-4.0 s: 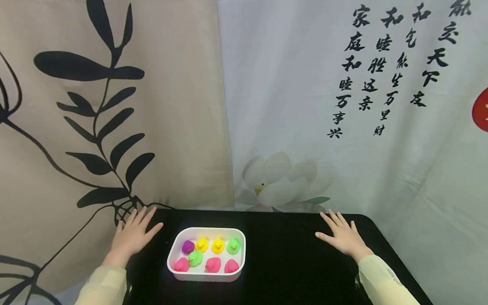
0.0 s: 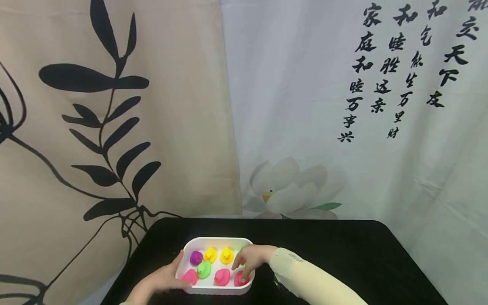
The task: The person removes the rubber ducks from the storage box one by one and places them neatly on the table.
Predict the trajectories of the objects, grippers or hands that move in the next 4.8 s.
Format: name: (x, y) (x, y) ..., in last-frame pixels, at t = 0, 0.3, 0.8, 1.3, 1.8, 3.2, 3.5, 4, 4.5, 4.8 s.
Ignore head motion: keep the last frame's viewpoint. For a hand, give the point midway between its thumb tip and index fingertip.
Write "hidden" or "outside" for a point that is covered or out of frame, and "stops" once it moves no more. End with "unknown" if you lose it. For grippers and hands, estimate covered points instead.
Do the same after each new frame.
pink rubber duck: (241, 280) (241, 280) (240, 279) (240, 279) (239, 279) (244, 265) (245, 262) (252, 257) (259, 252) (264, 250)
right hand: (233, 274) (232, 275) (234, 276) (235, 279) (235, 278) (239, 263) (240, 259) (246, 255) (254, 251) (259, 248)

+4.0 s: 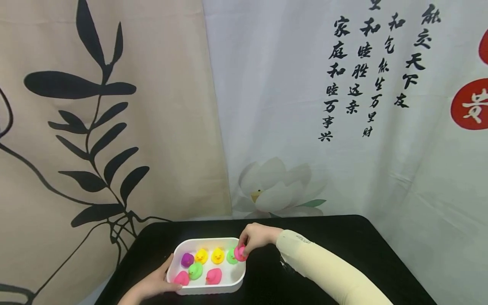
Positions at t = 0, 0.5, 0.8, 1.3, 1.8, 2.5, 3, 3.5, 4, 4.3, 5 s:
pink rubber duck: (241, 253) (247, 249) (252, 246) (258, 242) (264, 242) (267, 242) (268, 246) (270, 250) stops
right hand: (236, 253) (243, 248) (248, 245) (254, 242) (260, 241) (264, 242) (264, 246) (266, 250) stops

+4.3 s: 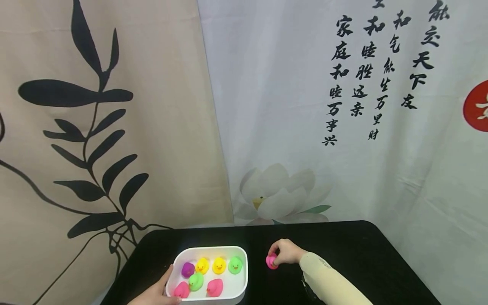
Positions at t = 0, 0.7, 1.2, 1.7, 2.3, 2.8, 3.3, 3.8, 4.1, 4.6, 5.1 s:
right hand: (268, 261) (266, 261) (265, 259) (263, 252) (245, 248) (226, 257) (214, 271) (212, 282) (211, 283) (206, 287) (202, 292)

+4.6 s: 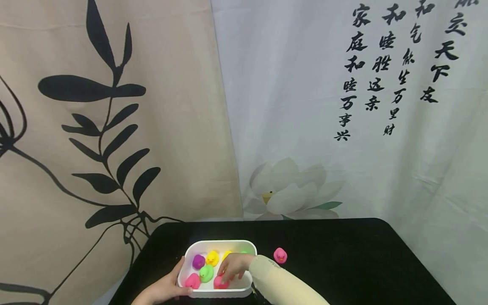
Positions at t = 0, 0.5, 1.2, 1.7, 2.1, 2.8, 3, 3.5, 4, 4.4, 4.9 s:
pink rubber duck: (221, 282) (219, 282) (220, 280) (223, 277) (225, 274) (238, 267) (243, 263) (250, 258) (258, 254) (266, 249) (275, 247)
right hand: (216, 279) (212, 284) (213, 278) (216, 274) (219, 271) (232, 265) (237, 261) (243, 255) (251, 251) (259, 247) (269, 246)

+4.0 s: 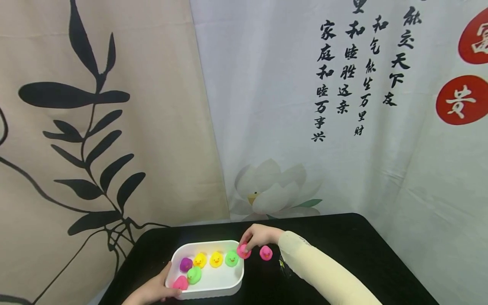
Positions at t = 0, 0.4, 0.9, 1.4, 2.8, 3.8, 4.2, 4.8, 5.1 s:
pink rubber duck: (244, 251) (252, 246) (260, 243) (269, 242) (277, 244) (283, 250) stops
right hand: (237, 249) (245, 244) (255, 242) (262, 241) (272, 243) (278, 249) stops

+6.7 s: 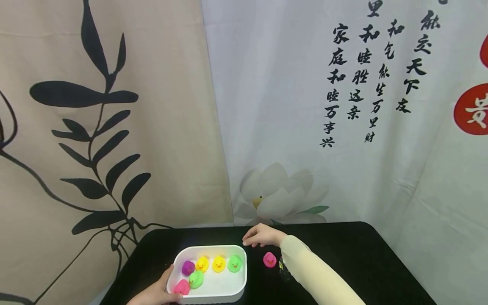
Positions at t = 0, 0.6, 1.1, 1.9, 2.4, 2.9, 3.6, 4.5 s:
green rubber duck: (196, 280) (196, 280) (196, 280) (196, 280) (195, 281) (196, 281) (198, 278) (213, 272)
right hand: (239, 242) (212, 256) (199, 270) (190, 275) (188, 276) (189, 278) (193, 274) (209, 270)

